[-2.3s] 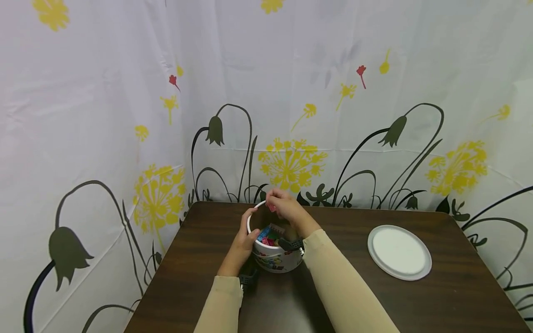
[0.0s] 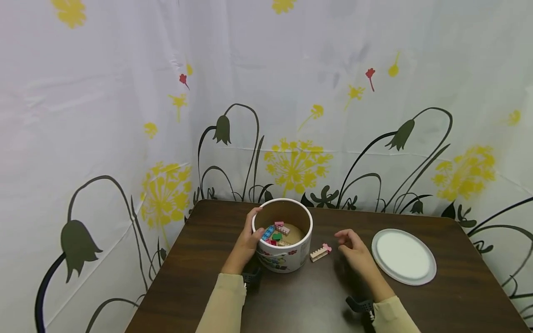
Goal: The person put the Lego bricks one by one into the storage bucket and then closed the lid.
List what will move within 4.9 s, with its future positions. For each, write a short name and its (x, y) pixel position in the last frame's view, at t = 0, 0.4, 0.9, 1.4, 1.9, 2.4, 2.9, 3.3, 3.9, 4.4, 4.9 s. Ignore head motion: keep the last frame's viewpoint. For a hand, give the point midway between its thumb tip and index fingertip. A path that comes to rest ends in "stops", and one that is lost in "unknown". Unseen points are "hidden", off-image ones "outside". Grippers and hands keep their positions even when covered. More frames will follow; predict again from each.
small pink Lego brick: (327, 247) (327, 247) (331, 252) (333, 244) (338, 242) (340, 227) (306, 192) (296, 184) hidden hidden hidden
right hand: (326, 240) (319, 245) (316, 250) (319, 243) (324, 241) (326, 226) (298, 192) (285, 179) (254, 213) (251, 220) (252, 214)

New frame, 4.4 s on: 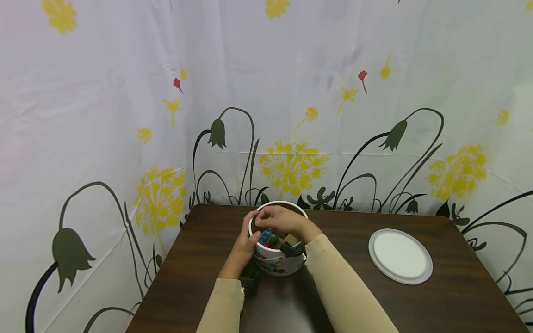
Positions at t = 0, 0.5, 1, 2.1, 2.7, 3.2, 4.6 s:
right hand: (247, 223) (249, 217) (250, 216) (269, 207) (297, 224) (315, 244) (309, 257)

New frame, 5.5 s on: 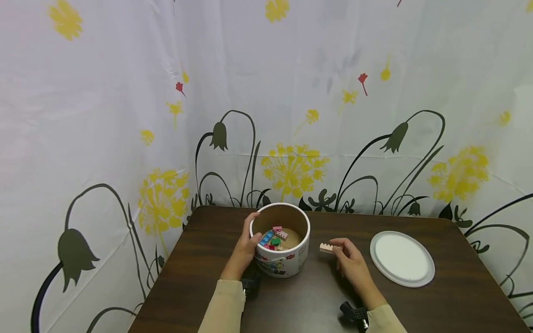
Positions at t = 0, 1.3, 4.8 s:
long beige Lego brick: (328, 248) (268, 230) (280, 246)
right hand: (320, 242) (264, 222) unknown

